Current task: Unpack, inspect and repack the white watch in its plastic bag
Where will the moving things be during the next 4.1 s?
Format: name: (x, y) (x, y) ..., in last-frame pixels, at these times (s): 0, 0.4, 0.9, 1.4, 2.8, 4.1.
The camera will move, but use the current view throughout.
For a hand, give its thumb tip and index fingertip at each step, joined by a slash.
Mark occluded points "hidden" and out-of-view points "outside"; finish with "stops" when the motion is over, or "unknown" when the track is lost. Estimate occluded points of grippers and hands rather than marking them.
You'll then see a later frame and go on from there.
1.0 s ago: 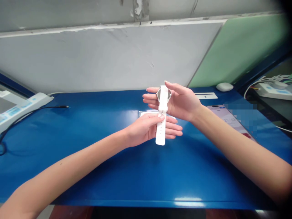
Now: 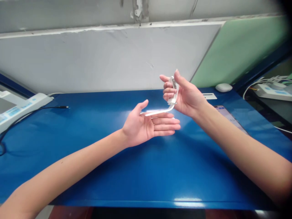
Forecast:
white wristwatch: (173, 96) (175, 87) (161, 99) (160, 105) (161, 106) (165, 118)
left hand: (151, 101)/(174, 116) (145, 98)/(168, 110) (167, 114)/(170, 114) (172, 117)/(178, 120) (169, 115)/(175, 123) (158, 121)/(162, 110)
right hand: (172, 70)/(164, 77) (178, 69)/(179, 65) (161, 84)/(158, 84) (157, 94)/(148, 93) (164, 80)/(146, 92) (174, 121)/(164, 113)

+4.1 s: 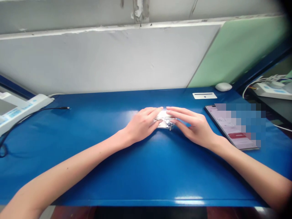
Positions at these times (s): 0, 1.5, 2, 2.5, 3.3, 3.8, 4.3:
left hand: (160, 121)/(163, 110) (159, 127)/(156, 111) (159, 127)/(155, 112) (159, 127)/(155, 111) (161, 129)/(159, 113) (159, 128)/(159, 113) unknown
right hand: (175, 120)/(165, 113) (174, 122)/(164, 117) (175, 123)/(167, 117) (173, 123)/(169, 117) (173, 121)/(170, 113) (170, 125)/(165, 117) (168, 129)/(162, 118)

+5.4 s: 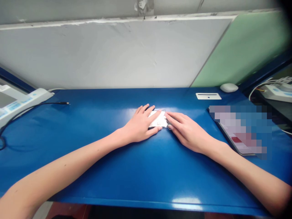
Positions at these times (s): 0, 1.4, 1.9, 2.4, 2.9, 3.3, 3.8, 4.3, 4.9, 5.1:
white wristwatch: hidden hidden hidden hidden hidden hidden (180, 113) (168, 120) stops
clear plastic bag with white label: (158, 119) (158, 119) (158, 119) (158, 119) (161, 119) (164, 124) (176, 115) (168, 125) (166, 123) (167, 123)
left hand: (160, 128)/(160, 112) (160, 128)/(160, 112) (160, 128)/(160, 112) (160, 127)/(158, 110) (161, 128)/(157, 113) (163, 133)/(165, 115) (161, 131)/(160, 102) (161, 141)/(165, 110) (162, 137)/(161, 111) (162, 136)/(161, 110)
right hand: (170, 127)/(162, 116) (172, 125)/(166, 116) (165, 126)/(163, 118) (165, 126)/(163, 117) (176, 120)/(166, 114) (177, 120)/(170, 119) (189, 105)/(188, 108) (175, 113)/(171, 111) (170, 133)/(168, 111) (170, 134)/(168, 110)

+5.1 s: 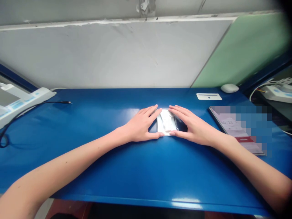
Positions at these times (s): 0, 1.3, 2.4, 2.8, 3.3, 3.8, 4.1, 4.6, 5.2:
clear plastic bag with white label: (167, 122) hidden (164, 119) stops

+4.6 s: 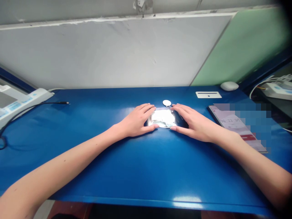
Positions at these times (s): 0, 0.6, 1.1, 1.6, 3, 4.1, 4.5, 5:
left hand: (157, 127)/(157, 109) (157, 127)/(156, 109) (158, 127)/(156, 109) (158, 130)/(156, 109) (155, 123)/(160, 118) (156, 129)/(159, 100) (156, 129)/(158, 105) (158, 134)/(158, 111)
right hand: (172, 129)/(170, 110) (172, 129)/(170, 111) (172, 129)/(170, 111) (173, 128)/(170, 110) (175, 123)/(168, 116) (175, 116)/(174, 116) (175, 116)/(173, 111) (176, 120)/(172, 109)

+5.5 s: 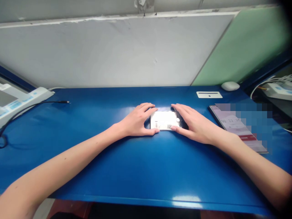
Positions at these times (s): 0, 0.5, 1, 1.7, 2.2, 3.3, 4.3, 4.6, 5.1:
clear plastic bag with white label: (165, 120) (165, 120) (164, 120) (165, 119) (164, 119) (165, 119) (161, 117) (160, 117) (157, 119)
left hand: (158, 132)/(159, 111) (159, 133)/(159, 112) (160, 132)/(158, 112) (160, 130)/(159, 111) (159, 129)/(159, 111) (159, 128)/(159, 112) (155, 125)/(155, 111) (157, 126)/(156, 110) (160, 131)/(158, 110)
right hand: (173, 128)/(171, 107) (171, 126)/(169, 111) (176, 120)/(169, 111) (179, 119)/(169, 112) (178, 118)/(167, 113) (179, 118)/(165, 112) (177, 118)/(173, 121) (175, 120)/(172, 121) (173, 121)/(169, 119)

